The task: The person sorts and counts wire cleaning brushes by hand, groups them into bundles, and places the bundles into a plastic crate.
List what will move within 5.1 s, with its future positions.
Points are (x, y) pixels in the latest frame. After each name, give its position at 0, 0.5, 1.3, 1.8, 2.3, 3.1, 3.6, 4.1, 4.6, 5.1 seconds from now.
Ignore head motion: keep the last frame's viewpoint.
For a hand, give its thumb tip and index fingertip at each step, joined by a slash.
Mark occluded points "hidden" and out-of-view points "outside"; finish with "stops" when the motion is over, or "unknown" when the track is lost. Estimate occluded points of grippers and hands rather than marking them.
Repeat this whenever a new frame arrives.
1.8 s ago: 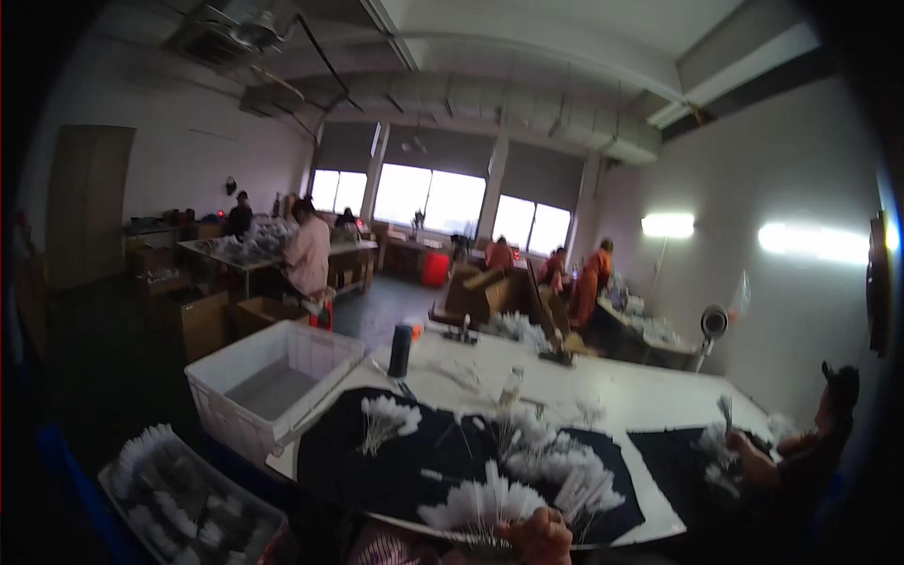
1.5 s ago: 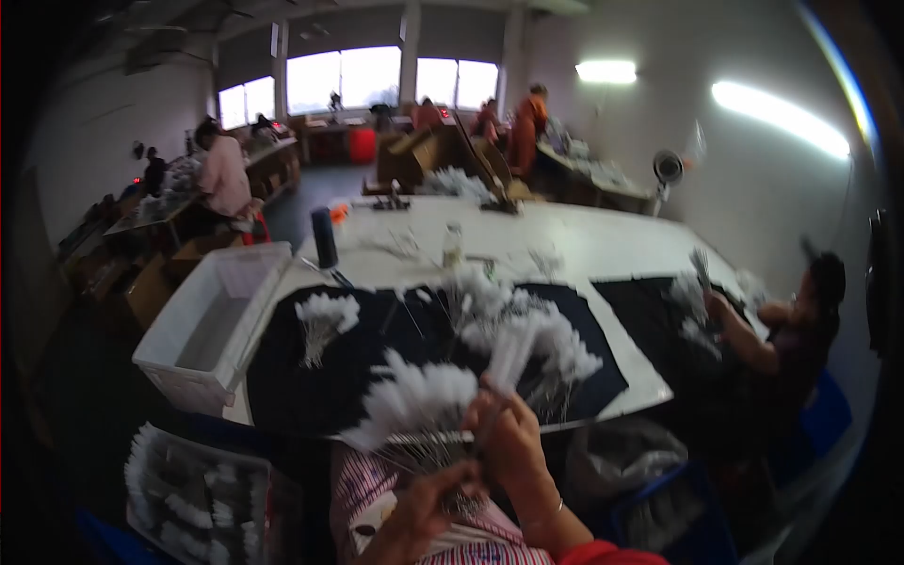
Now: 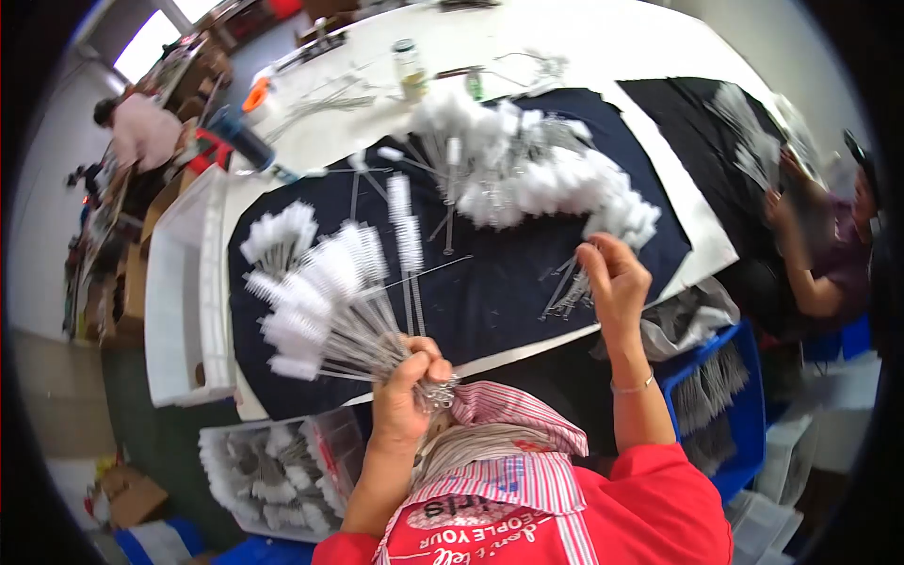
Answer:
bundle of white wire brushes: (339, 311) (336, 316) (363, 298) (359, 298) (366, 300) (385, 277) (386, 277) (394, 271) (384, 279) (385, 283)
left hand: (424, 359)/(411, 346) (400, 367)/(392, 353) (417, 343)/(405, 331) (410, 337)/(396, 332) (397, 336)/(400, 337) (383, 317)/(393, 311) (378, 316)/(401, 307) (397, 312)/(408, 295) (377, 311)/(383, 297) (395, 315)/(375, 297)
right hand: (577, 253)/(581, 245) (411, 258)/(392, 280) (409, 301)/(411, 306) (400, 295)/(404, 307) (401, 304)/(396, 313) (396, 301)/(408, 295) (409, 291)/(407, 284) (416, 282)/(414, 286) (403, 298)/(407, 289) (411, 295)/(417, 289)

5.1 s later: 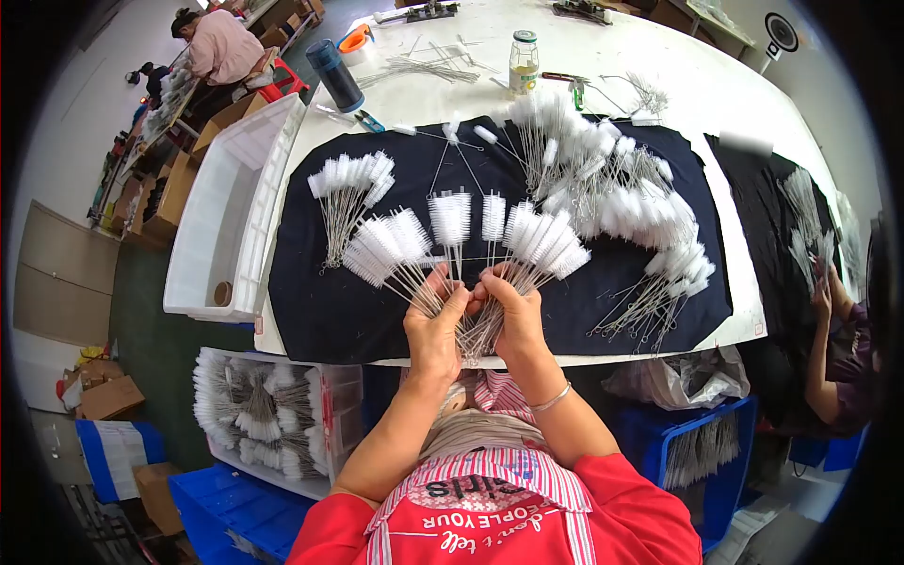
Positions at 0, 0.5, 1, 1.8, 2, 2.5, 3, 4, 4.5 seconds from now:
bundle of white wire brushes: (463, 257) (477, 262) (498, 234) (416, 258) (444, 283) (417, 311) (446, 335) (353, 192) (338, 192)
few loose white wire brushes: (452, 143) (452, 143) (452, 143) (452, 143) (452, 143) (452, 143) (452, 143) (452, 143) (478, 139)
left hand: (464, 291)/(446, 267) (474, 304)/(475, 292) (382, 279)/(379, 276) (369, 282)/(399, 276) (387, 275)/(417, 268) (395, 253)/(424, 247) (459, 419)/(476, 375) (364, 218)/(313, 212) (357, 225)/(318, 209)
right hand: (487, 276)/(492, 272) (475, 289)/(474, 283) (516, 272)/(528, 259) (364, 407)/(396, 334) (376, 307)/(393, 279) (377, 267)/(386, 264) (424, 449)/(439, 410) (478, 365)/(483, 355) (433, 154)/(467, 141)

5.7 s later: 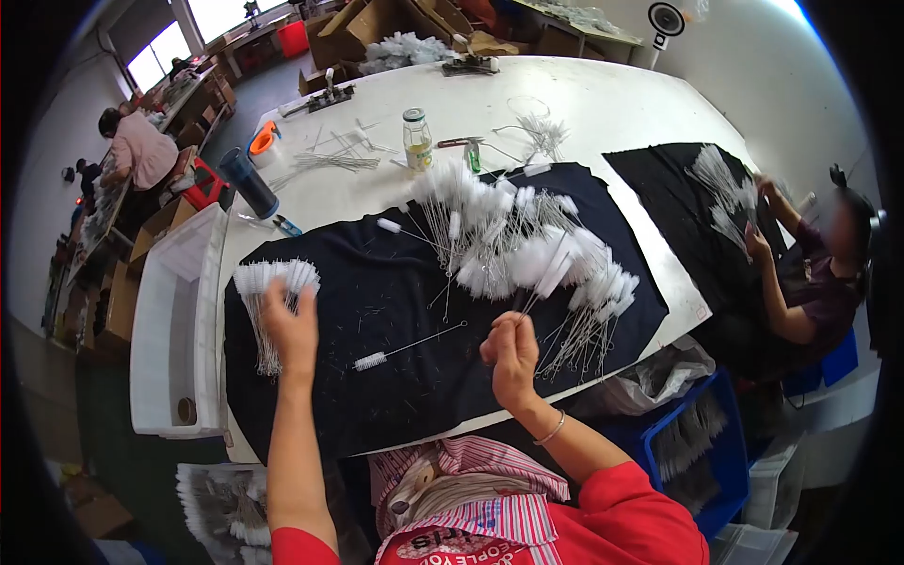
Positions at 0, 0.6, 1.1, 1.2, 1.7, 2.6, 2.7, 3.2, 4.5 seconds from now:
bundle of white wire brushes: (445, 205) (441, 200) (423, 188) (418, 189) (398, 186) (373, 290) (369, 298) (319, 373) (366, 411)
left hand: (314, 287)/(284, 280) (456, 216)/(453, 223) (454, 208)/(451, 214) (452, 205)/(449, 211) (444, 208)/(437, 207) (417, 333)/(420, 319) (411, 347)/(415, 335) (341, 358)/(356, 344) (408, 468)/(421, 460)
right hand: (497, 320)/(488, 321) (481, 230)/(461, 231) (476, 235)/(460, 236) (468, 235)/(456, 234) (510, 241)/(497, 232) (401, 300)/(401, 314) (396, 315)/(395, 326) (300, 461)/(285, 375) (409, 420)/(406, 402)

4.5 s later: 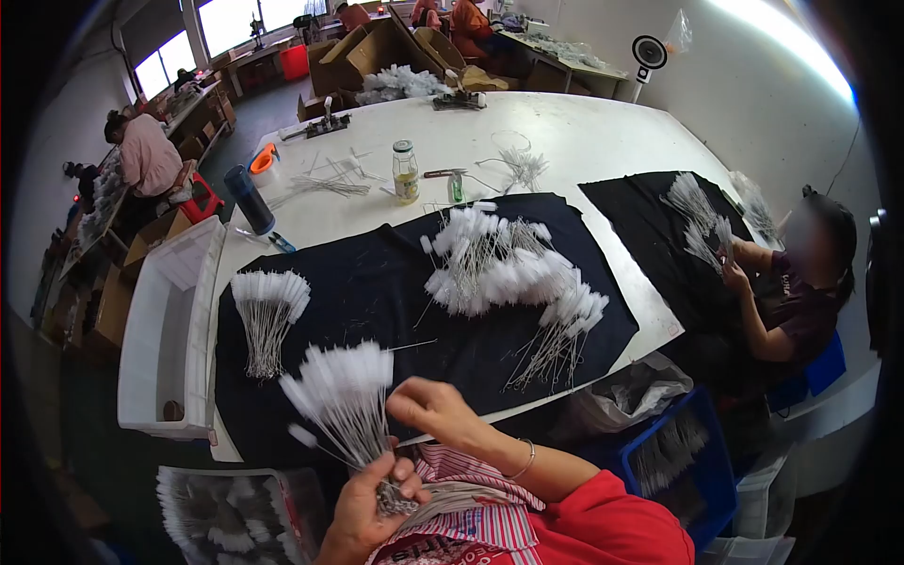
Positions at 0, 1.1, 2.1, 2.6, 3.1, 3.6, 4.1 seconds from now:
bundle of white wire brushes: (346, 403) (303, 349) (317, 357) (318, 365) (316, 367) (318, 371) (329, 361)
left hand: (382, 454)/(395, 447) (361, 409)/(347, 392) (363, 407)/(360, 397) (367, 409)/(361, 399) (374, 414)/(362, 403) (371, 424)/(359, 409) (383, 413)/(372, 404)
right hand: (384, 409)/(384, 397) (363, 349)/(350, 355) (366, 358)/(362, 362) (372, 356)/(374, 362) (381, 350)/(379, 356) (397, 349)/(387, 354) (390, 354)/(379, 358)

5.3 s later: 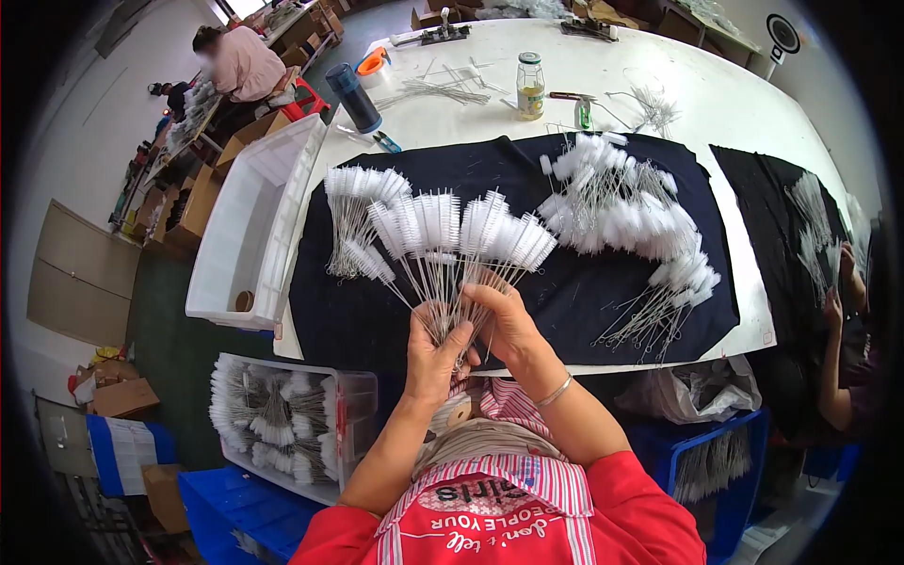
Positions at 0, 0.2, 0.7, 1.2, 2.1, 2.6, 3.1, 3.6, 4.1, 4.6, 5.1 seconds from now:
bundle of white wire brushes: (452, 247) (451, 246) (462, 246) (471, 247) (459, 273) (460, 272) (436, 263) (450, 275) (440, 261) (407, 269) (386, 281)
single white wire brush: hidden hidden hidden hidden (425, 248) (596, 72) hidden hidden hidden hidden hidden
left hand: (470, 325)/(448, 311) (457, 316)/(446, 316) (471, 315)/(441, 316) (478, 322)/(449, 314) (460, 348)/(425, 338) (458, 349)/(423, 338) (448, 341)/(428, 311) (439, 390)/(467, 378) (461, 384)/(474, 358) (456, 359)/(460, 351) (428, 352)/(419, 332)
right hand: (470, 285)/(470, 280) (474, 280)/(472, 280) (475, 274)/(469, 272) (470, 287)/(471, 281) (423, 209)/(432, 205) (612, 41)/(618, 71) (710, 224)/(716, 237) (488, 338)/(401, 328) (419, 338)/(417, 330) (419, 320)/(417, 299) (428, 299)/(419, 301)

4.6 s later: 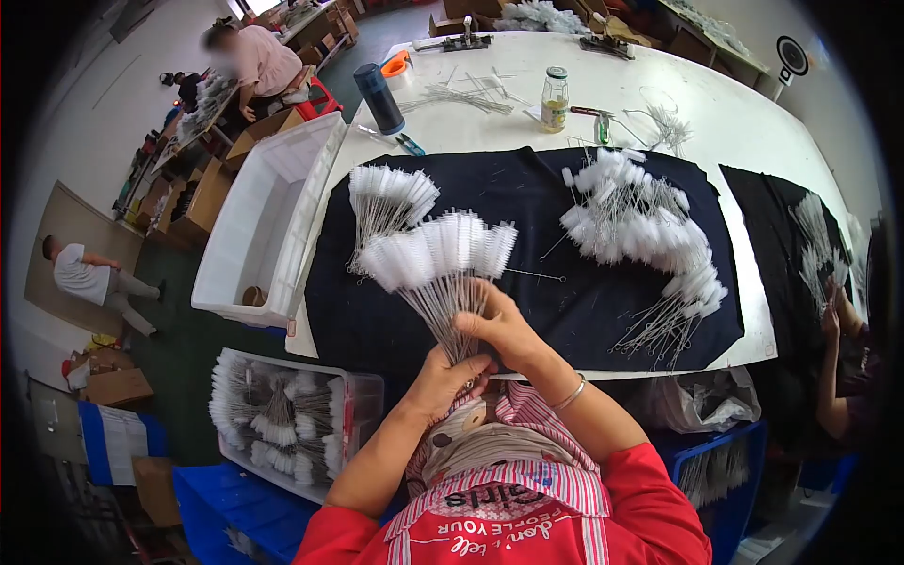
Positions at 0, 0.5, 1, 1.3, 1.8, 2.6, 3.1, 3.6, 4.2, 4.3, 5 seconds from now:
bundle of white wire brushes: (442, 268) (418, 280) (431, 277) (435, 279) (429, 283) (426, 288) (462, 292) (529, 301) (453, 276) (437, 280) (419, 298)
single white wire brush: hidden hidden hidden hidden hidden hidden (511, 274) (738, 259) hidden hidden hidden
left hand: (486, 360)/(489, 352) (458, 352)/(447, 333) (454, 342)/(445, 344) (439, 338)/(448, 343) (471, 354)/(446, 359) (472, 357)/(445, 358) (490, 361)/(470, 360) (525, 373)/(505, 363) (484, 356)/(455, 357) (471, 358)/(448, 355) (457, 355)/(444, 364)
right hand: (456, 318)/(450, 298) (461, 299)/(450, 302) (463, 306)/(460, 306) (457, 307)/(453, 307) (455, 312)/(455, 318) (515, 237)/(522, 212) (520, 254)/(520, 246) (750, 236)/(751, 249) (514, 324)/(503, 301) (480, 312)/(471, 303) (466, 312)/(459, 314)

